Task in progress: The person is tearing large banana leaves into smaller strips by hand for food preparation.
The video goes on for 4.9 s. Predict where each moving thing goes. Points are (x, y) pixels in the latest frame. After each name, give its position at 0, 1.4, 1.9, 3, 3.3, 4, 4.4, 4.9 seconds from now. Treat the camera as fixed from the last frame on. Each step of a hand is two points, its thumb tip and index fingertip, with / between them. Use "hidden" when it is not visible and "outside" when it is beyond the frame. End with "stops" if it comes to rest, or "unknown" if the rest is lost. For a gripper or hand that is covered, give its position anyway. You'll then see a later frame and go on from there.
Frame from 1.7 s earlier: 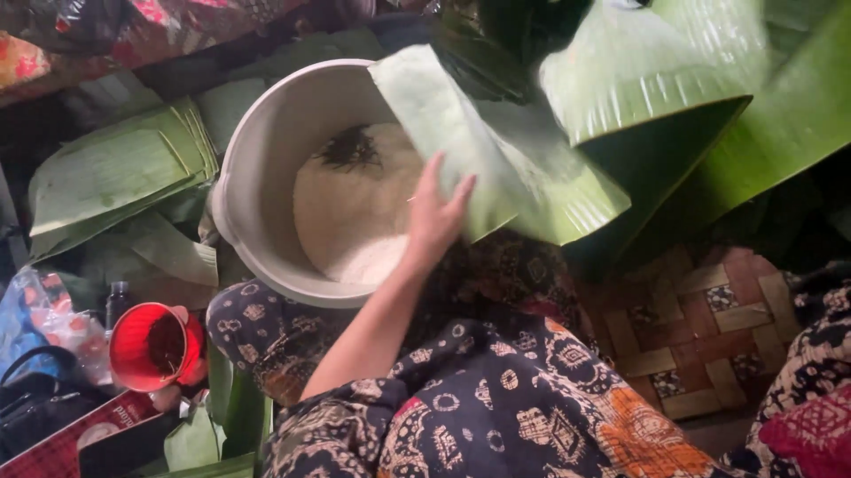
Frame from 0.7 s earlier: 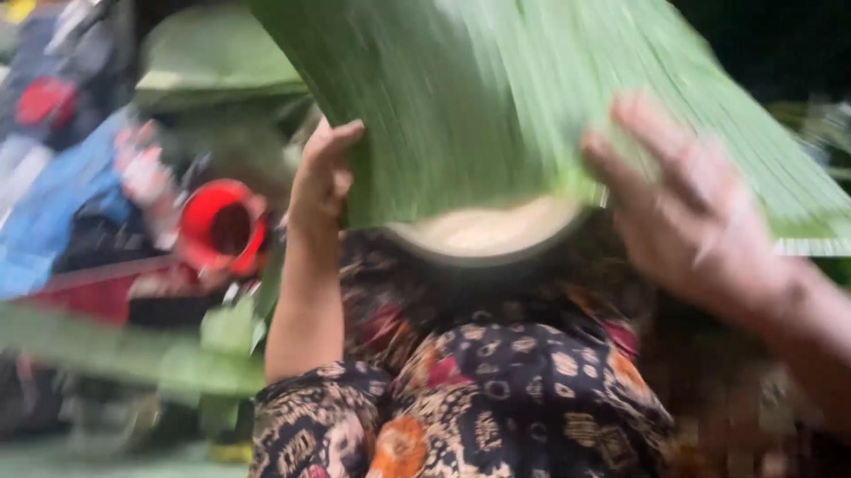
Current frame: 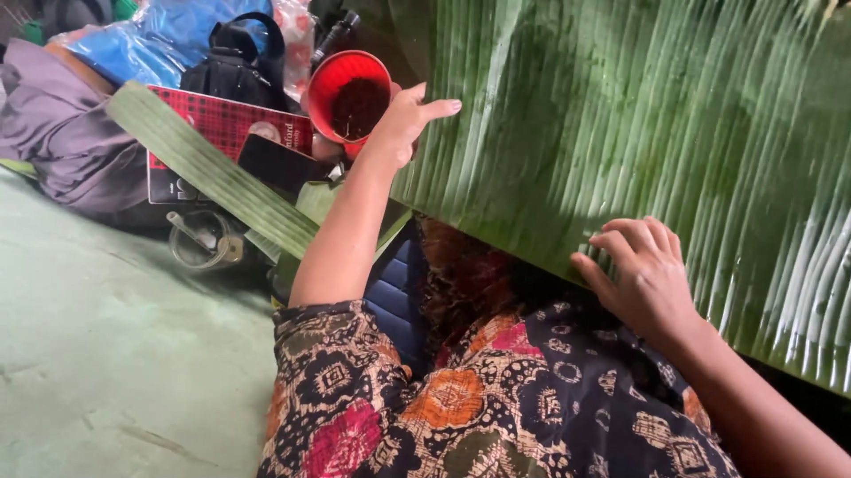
large banana leaf: (638, 146) (675, 155) (662, 142) (708, 186) (700, 189) (712, 186) (763, 210) (751, 185)
bunch of banana leaf pieces: hidden (415, 102) (381, 88) outside outside outside (522, 118) (459, 108)
left hand: (462, 103)/(433, 88) (431, 74)/(408, 68) (380, 47)/(369, 54) (527, 103)/(476, 95) (516, 107)/(479, 102) (519, 120)/(502, 122) (503, 110)/(478, 101) (418, 56)/(397, 30)
right hand: (576, 263)/(596, 243) (530, 139)/(545, 132) (470, 242)/(480, 179) (495, 278)/(503, 234) (599, 199)/(620, 200) (574, 197)/(599, 201) (579, 179)/(602, 196) (553, 285)/(575, 210)

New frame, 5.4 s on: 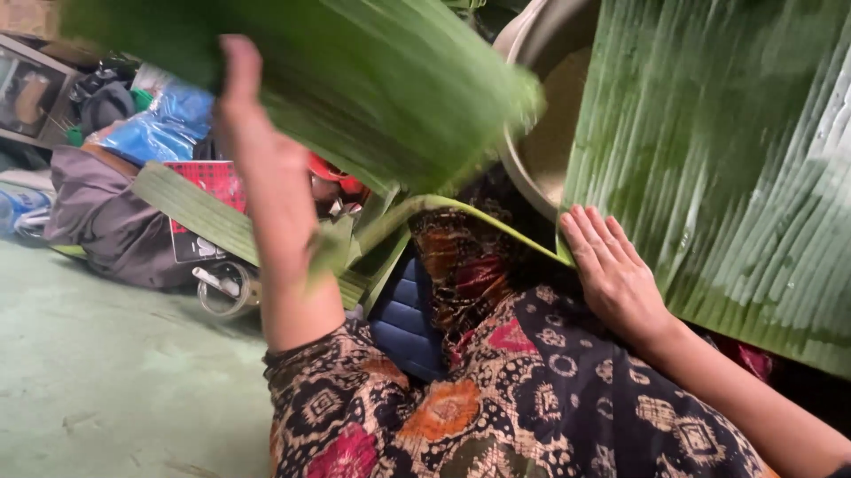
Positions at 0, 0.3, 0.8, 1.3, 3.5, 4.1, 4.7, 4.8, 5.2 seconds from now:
large banana leaf: (718, 159) (763, 158) (823, 199) (821, 212) hidden outside outside outside outside
bunch of banana leaf pieces: (332, 80) (339, 63) (581, 76) hidden (552, 81) outside (642, 169) (654, 174) (659, 179)
left hand: (247, 45)/(240, 47) outside (630, 3)/(608, 8) (637, 80)/(544, 63) (545, 36)/(500, 53) outside (700, 127)/(664, 114) (707, 134)/(668, 123) (688, 145)/(679, 127)
right hand: (588, 256)/(567, 224) (653, 264)/(643, 224) (600, 284)/(572, 229) (659, 277)/(672, 231) unknown

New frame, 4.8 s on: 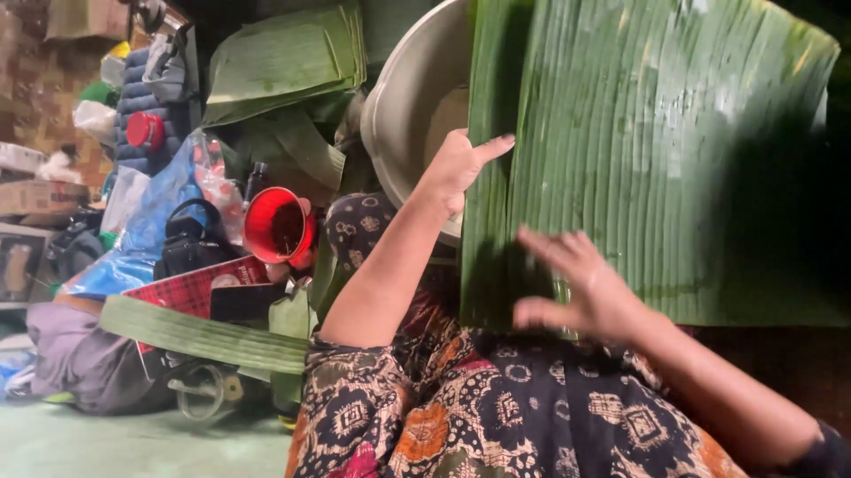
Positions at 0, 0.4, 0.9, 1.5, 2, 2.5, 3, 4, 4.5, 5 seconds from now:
large banana leaf: (672, 159) (693, 171) (699, 168) (693, 168) (702, 166) (647, 167) (621, 162) (622, 157) (718, 157) (707, 119)
bunch of banana leaf pieces: (492, 186) (502, 187) (508, 179) (496, 49) (549, 63) (474, 36) (381, 46) (382, 35) (412, 121) (366, 112)
left hand: (509, 145)/(491, 140) (510, 154)/(502, 140) (540, 145)/(530, 132) (517, 71)/(500, 70) (590, 90)/(583, 88) (528, 83)/(516, 80) (431, 135)/(409, 140) (445, 133)/(436, 141) (379, 105)/(368, 113) (290, 87)/(284, 91)
right hand: (518, 317)/(522, 230) (517, 196)/(550, 173) (536, 183)/(543, 174) (413, 273)/(404, 276) (401, 316)/(392, 288) (777, 262)/(776, 255) (568, 185)/(584, 184) (552, 193)/(575, 194) (561, 253)/(585, 185) (723, 233)/(706, 192)

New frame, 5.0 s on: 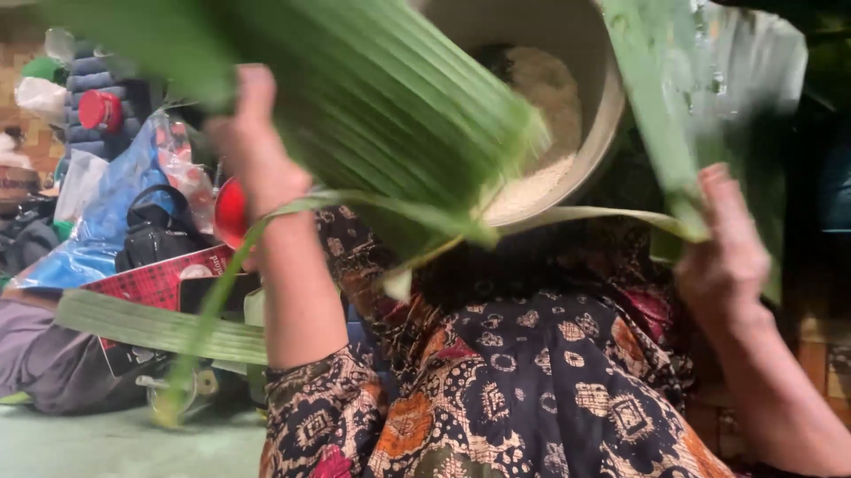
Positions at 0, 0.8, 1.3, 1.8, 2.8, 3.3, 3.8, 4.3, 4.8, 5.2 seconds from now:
large banana leaf: (698, 113) (614, 165) (610, 164) (616, 164) hidden hidden hidden hidden hidden hidden
large banana leaf: hidden hidden hidden hidden (700, 175) (708, 162) (719, 143) (485, 152) (508, 153) (513, 156)
bunch of banana leaf pieces: (346, 100) (440, 185) (441, 43) (448, 30) (283, 63) (404, 89) (358, 154) (339, 207) (286, 127) (278, 120)
left hand: (260, 70)/(254, 74) (499, 113)/(440, 112) (484, 133)/(461, 123) (505, 119)/(475, 108) (149, 63)/(155, 36) (360, 64)/(372, 83) (323, 111)/(325, 127) (299, 134)/(330, 155) (347, 166)/(328, 172) (346, 167)/(325, 177)
right hand: (710, 229)/(695, 188) (488, 300)/(457, 257) (596, 215)/(615, 207) (580, 218)/(601, 213) unknown

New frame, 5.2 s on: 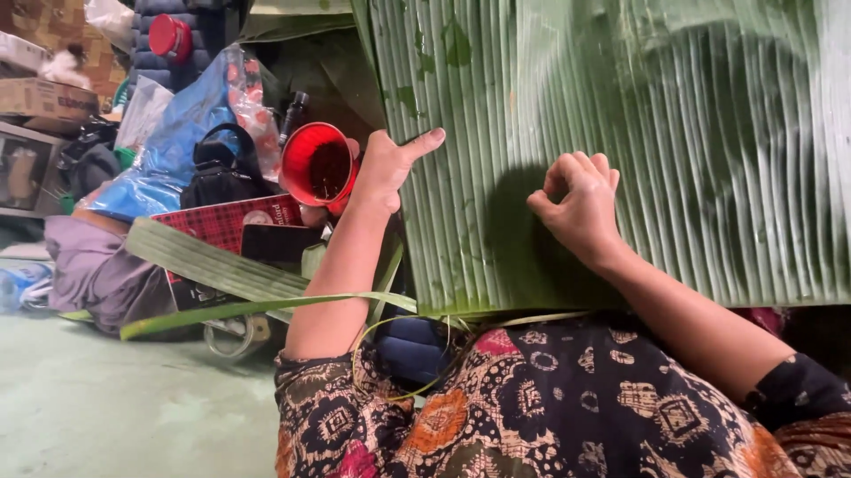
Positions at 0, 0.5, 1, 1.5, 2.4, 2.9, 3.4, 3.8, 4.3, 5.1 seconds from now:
large banana leaf: (625, 146) (625, 146) (692, 137) (680, 117) (723, 141) (704, 140) (693, 134) (700, 125) (786, 126) (792, 112)
bunch of banana leaf pieces: (372, 73) (354, 52) (411, 167) (343, 144) (474, 190) (446, 21) (433, 20) (426, 0) (500, 127) (269, 112)
left hand: (438, 134)/(408, 142) (437, 137)/(409, 141) (387, 143)/(362, 152) (301, 131)/(280, 132) (513, 84)/(488, 80) (507, 99)/(496, 102) (490, 112)/(480, 122) (495, 112)/(482, 123) (468, 120)/(455, 137) (268, 122)/(270, 140)
right hand: (540, 200)/(555, 194) (534, 199)/(549, 194) (517, 195)/(514, 164) (586, 217)/(561, 182) (513, 292)/(503, 236) (606, 202)/(610, 193) (611, 198)/(635, 192) (610, 197)/(632, 189) (595, 187)/(605, 171) (664, 248)/(650, 211)

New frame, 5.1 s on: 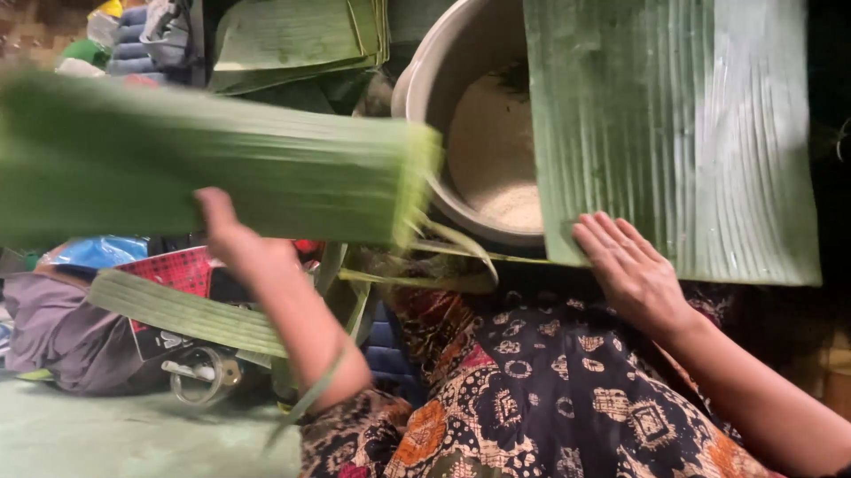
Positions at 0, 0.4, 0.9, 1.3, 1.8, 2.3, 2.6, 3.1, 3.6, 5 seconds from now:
large banana leaf: (672, 133) (675, 137) (624, 151) (610, 145) (601, 141) (690, 133) (676, 142) (701, 137) (593, 146) (577, 144)
bunch of banana leaf pieces: (219, 159) (443, 136) (403, 96) (387, 83) (366, 52) (403, 143) (356, 142) (397, 147) (437, 228) (361, 80)
left hand: (216, 169)/(223, 184) (413, 118)/(412, 125) (410, 89)/(407, 113) (425, 118)/(412, 129) (435, 142)/(418, 151) (393, 140)/(377, 145) (349, 147)/(331, 150) (363, 127)/(361, 138) (415, 101)/(422, 115) (426, 127)/(423, 138)
right hand: (590, 258)/(573, 226) (615, 284)/(574, 238) (489, 309)/(465, 271) (572, 206)/(583, 197) (561, 208)/(582, 203) (549, 266)/(553, 195) (586, 244)/(565, 204) (648, 246)/(627, 210) (501, 293)/(472, 254) (547, 207)/(569, 201)

